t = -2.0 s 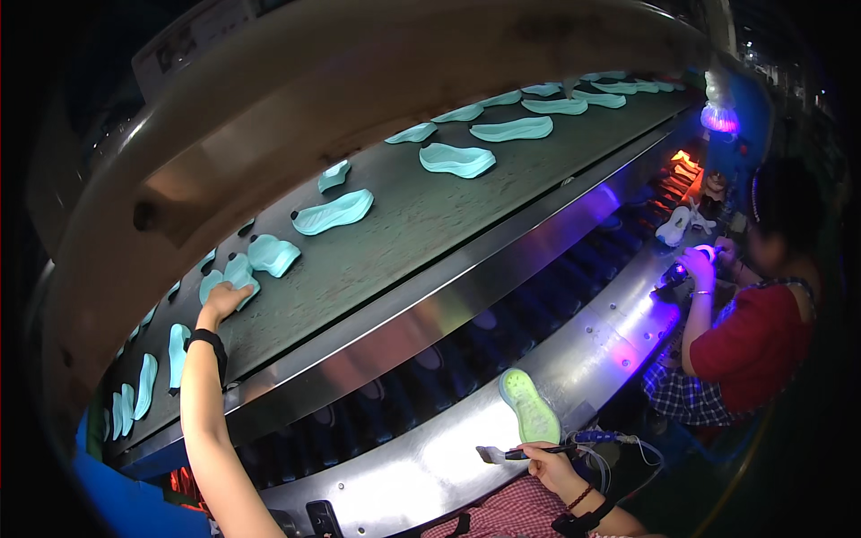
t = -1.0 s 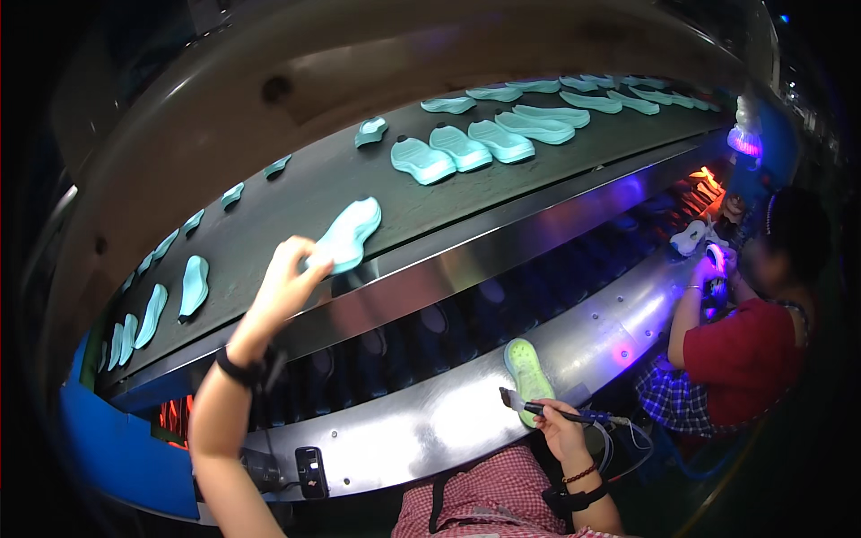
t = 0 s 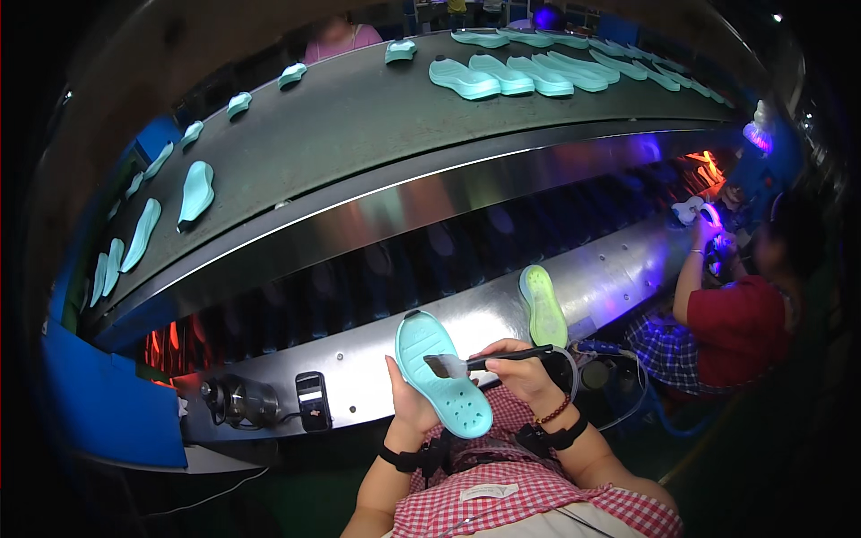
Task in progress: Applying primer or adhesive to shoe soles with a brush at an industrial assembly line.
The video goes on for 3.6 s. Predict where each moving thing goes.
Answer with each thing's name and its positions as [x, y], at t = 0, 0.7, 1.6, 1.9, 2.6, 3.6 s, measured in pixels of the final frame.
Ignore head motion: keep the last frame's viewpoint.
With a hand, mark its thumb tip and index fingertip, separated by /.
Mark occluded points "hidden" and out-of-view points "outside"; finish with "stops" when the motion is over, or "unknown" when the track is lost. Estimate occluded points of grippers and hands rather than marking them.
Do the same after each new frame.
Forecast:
turquoise shoe sole: [440, 374] [445, 370] [427, 362] [391, 350] [374, 351] [465, 370]
black-handled glue brush: [487, 360] [470, 326] [478, 347] [483, 355] [482, 389] [502, 395]
left hand: [385, 359]/[442, 345] [393, 355]/[444, 336] [364, 352]/[411, 326] [337, 351]/[389, 318] [307, 359]/[363, 314] [428, 367]/[453, 360]
right hand: [491, 363]/[482, 352] [461, 331]/[457, 320] [472, 365]/[460, 348] [470, 370]/[460, 354] [476, 402]/[463, 390] [503, 410]/[485, 404]

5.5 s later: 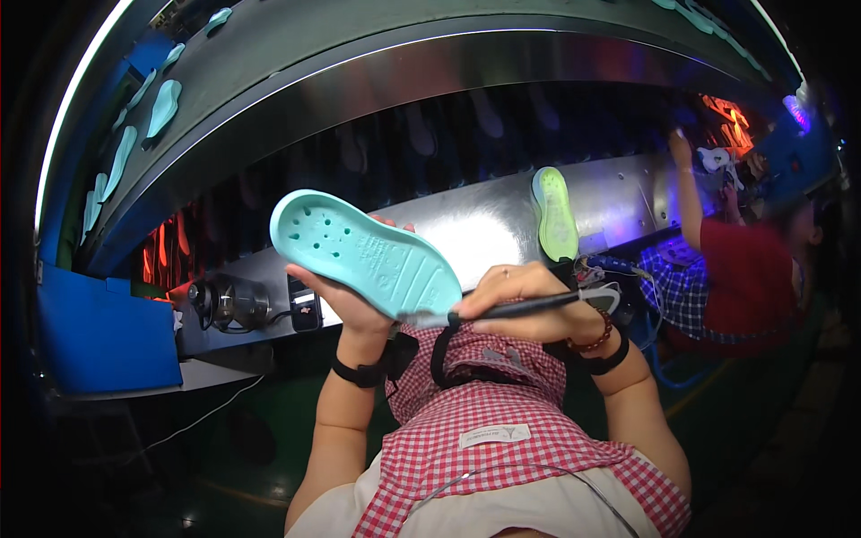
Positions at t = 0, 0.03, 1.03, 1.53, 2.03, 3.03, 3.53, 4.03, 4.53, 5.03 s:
turquoise shoe sole: [366, 256] [364, 255] [382, 204] [398, 192] [466, 263] [444, 238] [207, 66] stops
black-handled glue brush: [495, 311] [495, 317] [487, 293] [502, 321] [525, 299] [520, 252] [592, 235] [566, 229] [560, 228] [559, 234]
left hand: [283, 271]/[357, 207] [277, 273]/[355, 205] [337, 242]/[384, 197] [346, 214]/[404, 185] [432, 242]/[456, 248] [412, 243]/[443, 233] [186, 103]/[225, 83] [386, 61]/[378, 47] stops
right hand: [484, 322]/[470, 305] [485, 336]/[470, 321] [468, 307]/[454, 291] [490, 343]/[479, 324] [528, 312]/[513, 310] [512, 264]/[507, 253] [603, 240]/[599, 227] [569, 230]/[565, 221] [563, 227]/[560, 220] [561, 234]/[558, 228]

